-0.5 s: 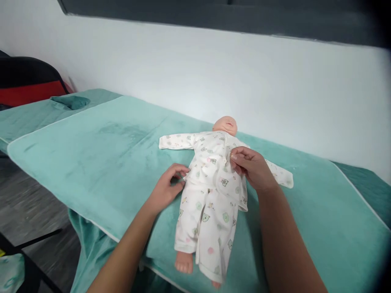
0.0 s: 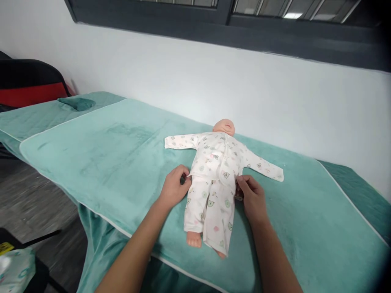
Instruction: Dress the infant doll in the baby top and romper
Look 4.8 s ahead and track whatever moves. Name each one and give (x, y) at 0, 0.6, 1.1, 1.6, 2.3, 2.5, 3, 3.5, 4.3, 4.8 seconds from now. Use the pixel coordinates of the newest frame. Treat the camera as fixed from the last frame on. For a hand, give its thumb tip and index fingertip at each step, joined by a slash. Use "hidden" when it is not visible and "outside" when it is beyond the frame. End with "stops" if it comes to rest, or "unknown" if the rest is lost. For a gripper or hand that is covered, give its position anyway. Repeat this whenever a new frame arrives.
left hand: (188, 178)/(189, 178) (186, 181)/(188, 180) (186, 181)/(188, 180) (187, 181)/(188, 180) (187, 181)/(188, 180) (187, 181)/(188, 180) (187, 180)/(188, 180) (188, 180)/(188, 180) (162, 146)/(165, 134) (161, 143)/(164, 132)
right hand: (239, 177)/(238, 185) (236, 177)/(241, 193) (235, 177)/(242, 194) (235, 177)/(242, 194) (236, 177)/(243, 194) (235, 177)/(243, 194) (235, 177)/(242, 194) (235, 177)/(242, 194) (269, 174)/(278, 171) (284, 178)/(281, 175)

